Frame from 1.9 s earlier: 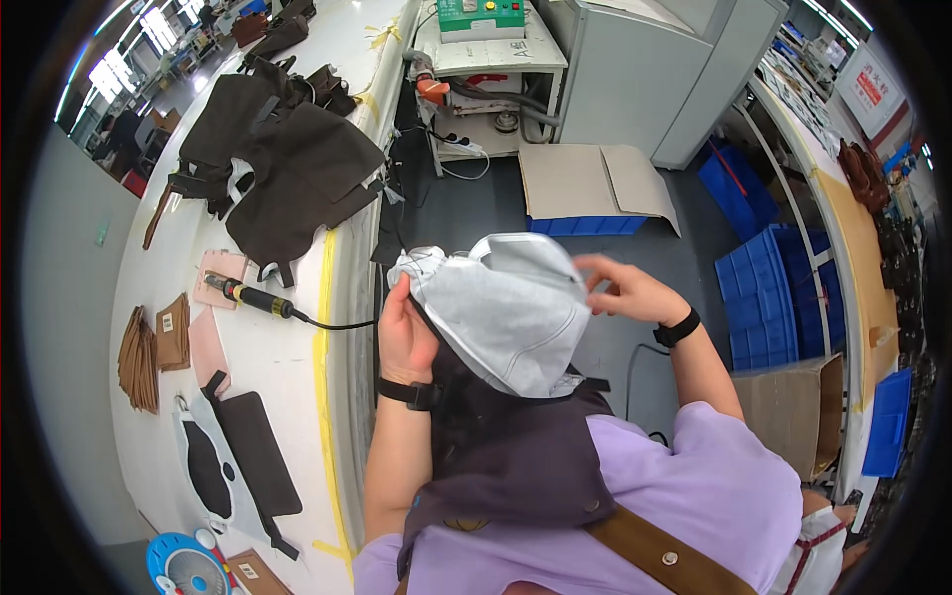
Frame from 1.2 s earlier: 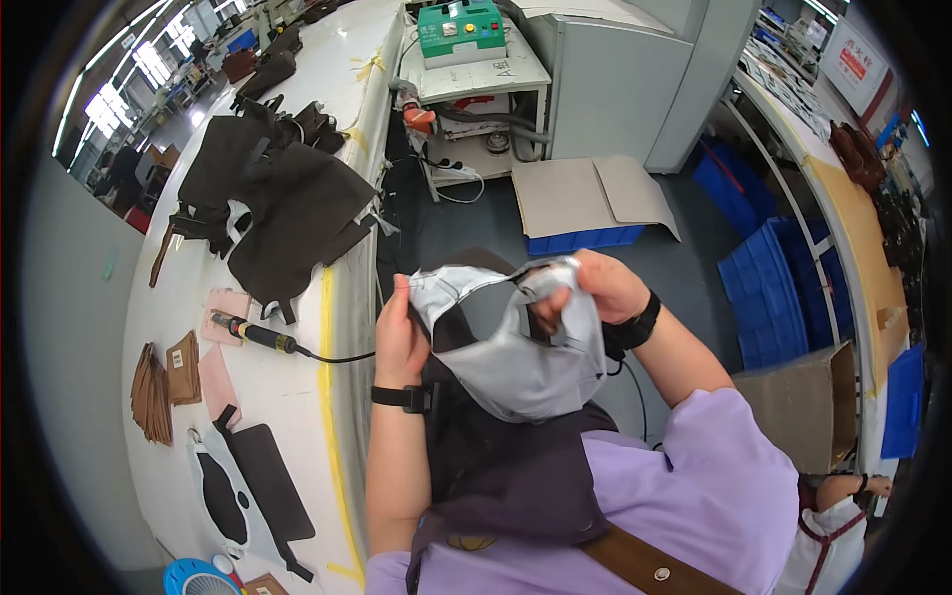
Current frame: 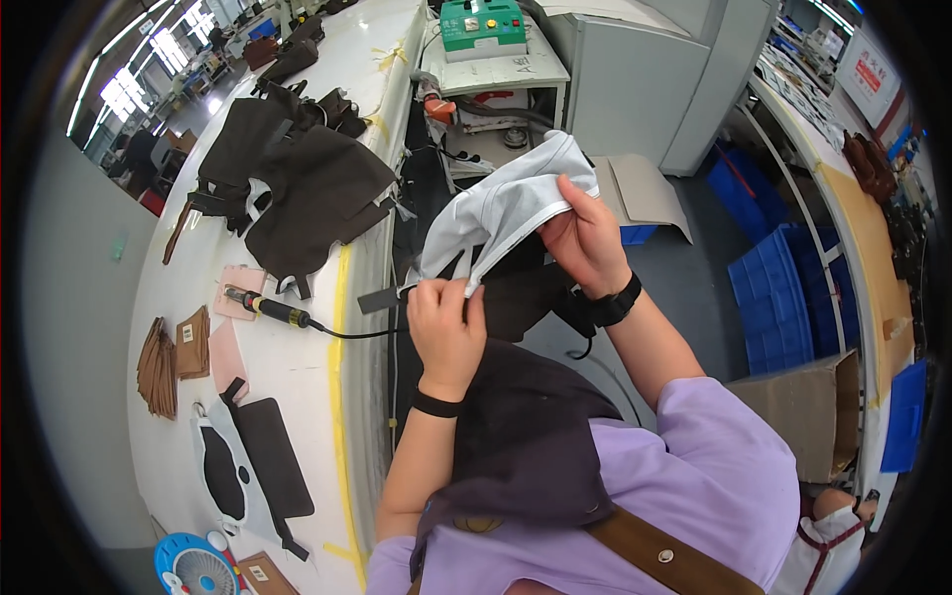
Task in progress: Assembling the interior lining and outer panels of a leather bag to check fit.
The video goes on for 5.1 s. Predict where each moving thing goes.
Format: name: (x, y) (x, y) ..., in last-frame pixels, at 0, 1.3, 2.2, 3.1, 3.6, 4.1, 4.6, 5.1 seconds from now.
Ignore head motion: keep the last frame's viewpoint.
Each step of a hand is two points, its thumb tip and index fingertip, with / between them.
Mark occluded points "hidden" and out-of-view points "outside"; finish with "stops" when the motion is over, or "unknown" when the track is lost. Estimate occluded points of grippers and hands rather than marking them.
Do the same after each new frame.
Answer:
dark brown bag with light grey lining: (498, 238) (491, 351) (486, 353) (492, 347) (477, 358) (491, 381) (493, 379) (415, 356)
left hand: (480, 293)/(470, 284) (469, 388)/(462, 372) (454, 398)/(449, 387) (418, 384)/(412, 383) (438, 402)/(426, 388) (414, 429)/(396, 404) (450, 427)/(436, 398) (364, 509)/(340, 430)
right hand: (561, 179)/(539, 166) (510, 336)/(502, 324) (537, 328)/(541, 320) (569, 304)/(567, 298) (554, 352)/(557, 338) (595, 347)/(582, 350) (502, 319)/(508, 324) (501, 218)/(470, 201)

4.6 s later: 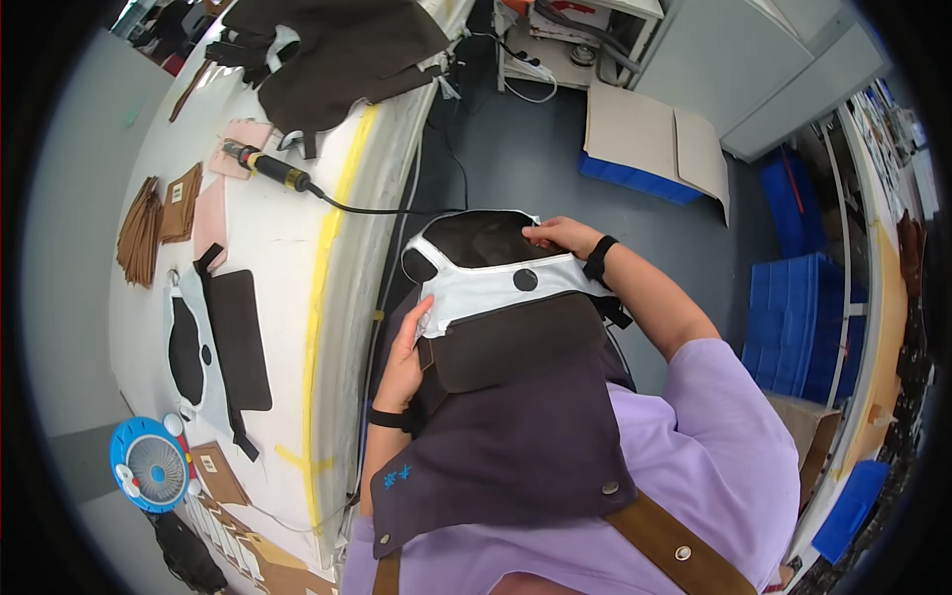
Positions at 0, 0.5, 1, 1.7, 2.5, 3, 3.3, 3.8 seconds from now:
dark brown bag with light grey lining: (498, 295) (425, 251) (281, 383) (216, 352) (218, 357) (222, 351) (209, 350) (209, 350)
left hand: (439, 338)/(431, 301) (323, 428)/(314, 323) (303, 480)/(261, 443) (178, 404)/(176, 412) (221, 408)/(192, 398) (254, 430)/(233, 411) (255, 428)/(232, 413) (260, 421)/(227, 411)
right hand: (523, 231)/(528, 238) (588, 105)/(547, 76) (385, 159)/(334, 160) (157, 272)/(166, 251) (191, 298)/(189, 283) (231, 267)/(232, 254) (186, 239)/(189, 218) (365, 94)/(364, 87)

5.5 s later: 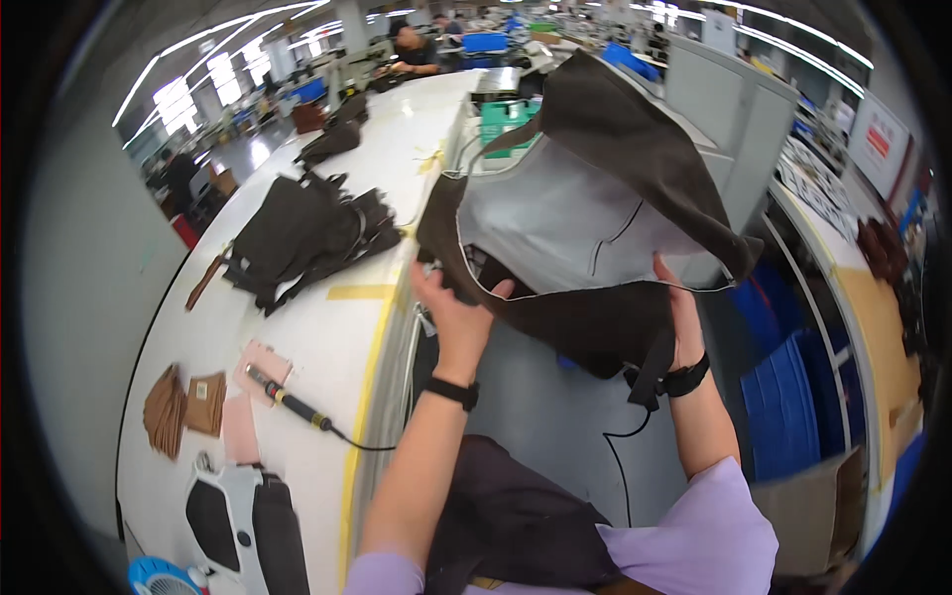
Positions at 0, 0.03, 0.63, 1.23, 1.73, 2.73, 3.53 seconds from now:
dark brown bag with light grey lining: (580, 231) (585, 238) (592, 377) (563, 398) (534, 441) (575, 446) (557, 449)
left hand: (506, 286)/(419, 260) (508, 293)/(411, 270) (546, 414)/(549, 402) (600, 424)/(595, 417) (628, 473)/(623, 474) (475, 401)/(476, 401) (525, 435)/(511, 419)
right hand: (663, 257)/(638, 279) (667, 266)/(642, 287) (651, 328)/(637, 337) (576, 441)/(565, 425) (496, 428)/(485, 408) (610, 418)/(604, 415) (580, 388)/(565, 408)

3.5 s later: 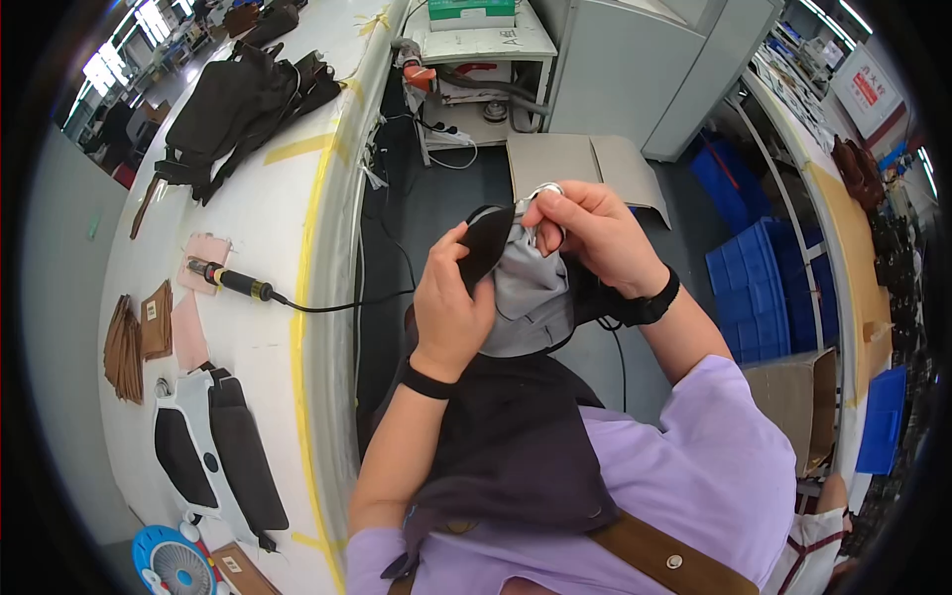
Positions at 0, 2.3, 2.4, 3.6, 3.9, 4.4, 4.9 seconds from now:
dark brown bag with light grey lining: (524, 283) (481, 294) (476, 293) (252, 482) (254, 476) (259, 489) (271, 505)
left hand: (484, 269)/(466, 247) (419, 285)/(445, 250) (419, 283)/(444, 247) (260, 536)/(225, 526) (302, 528)/(270, 528) (278, 533)/(273, 533) (273, 543)/(269, 543)
right hand: (545, 194)/(529, 221) (572, 255)/(559, 245) (581, 271)/(562, 256) (194, 381)/(184, 371) (230, 391)/(219, 383) (233, 417)/(229, 424) (280, 442)/(260, 441)

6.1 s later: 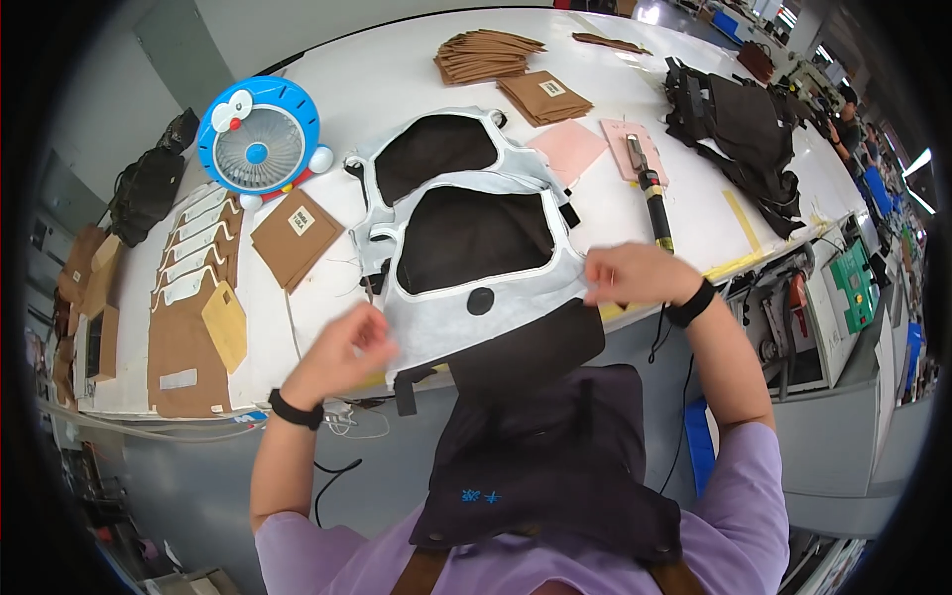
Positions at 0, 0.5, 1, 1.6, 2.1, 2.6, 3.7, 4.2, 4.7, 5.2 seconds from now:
dark brown bag with light grey lining: (483, 295) (491, 279) (459, 274) (449, 188) (425, 179) stops
dark brown bag with light grey lining: (739, 126) (739, 126) (739, 126) (739, 126) (739, 126) (739, 122) (788, 132) (864, 208) (846, 344) (776, 416)
left hand: (383, 335)/(376, 325) (376, 225)/(385, 212) (314, 210)/(341, 195) (356, 145)/(339, 118) (439, 236)/(424, 188) (435, 246)/(414, 200) (686, 157)/(703, 143) (788, 218)/(787, 193) (837, 275)/(852, 298) (806, 456)/(797, 462)
right hand: (599, 277)/(600, 269) (564, 179)/(551, 170) (581, 187)/(562, 174) (493, 120)/(488, 93) (660, 112)/(666, 106) (711, 133)/(740, 130) (819, 123)/(817, 121) (903, 260)/(904, 245) (839, 408)/(853, 398) (751, 444)/(766, 431)

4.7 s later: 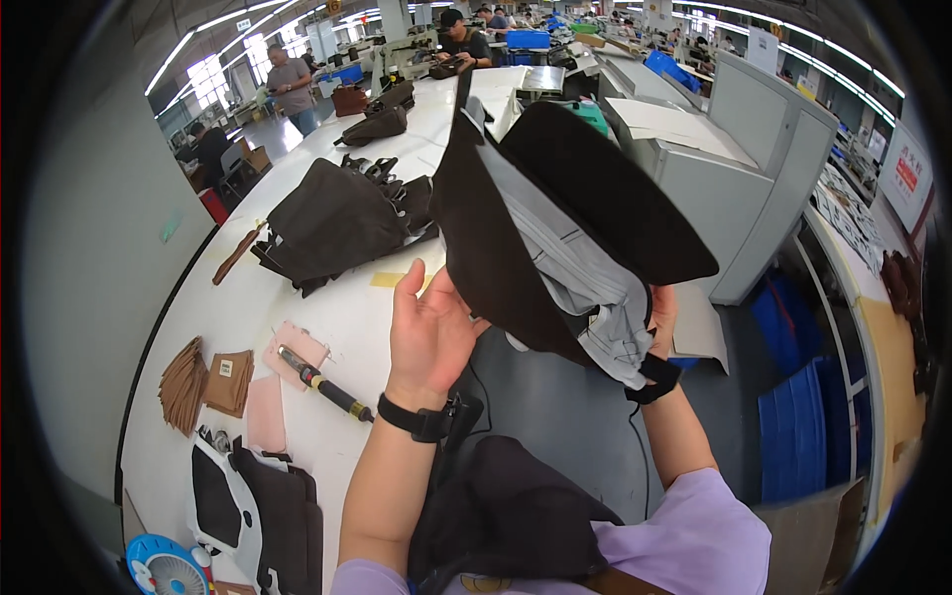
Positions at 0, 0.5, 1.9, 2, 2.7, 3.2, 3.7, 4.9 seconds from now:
dark brown bag with light grey lining: (565, 238) (571, 395) (576, 418) (582, 414) (533, 437) (588, 404) (555, 436) (581, 369)
left hand: (440, 270)/(486, 248) (634, 388)/(638, 393) (572, 452)/(557, 392) (544, 450)/(542, 398) (435, 471)/(417, 368) (539, 446)/(545, 445) (389, 460)/(446, 432) (551, 487)/(534, 458)
right hand: (630, 280)/(637, 244) (599, 408)/(596, 384) (606, 389)/(598, 393) (640, 368)/(625, 375) (641, 337)/(638, 334) (639, 345)/(637, 339) (695, 297)/(680, 288) (662, 303)/(608, 287)

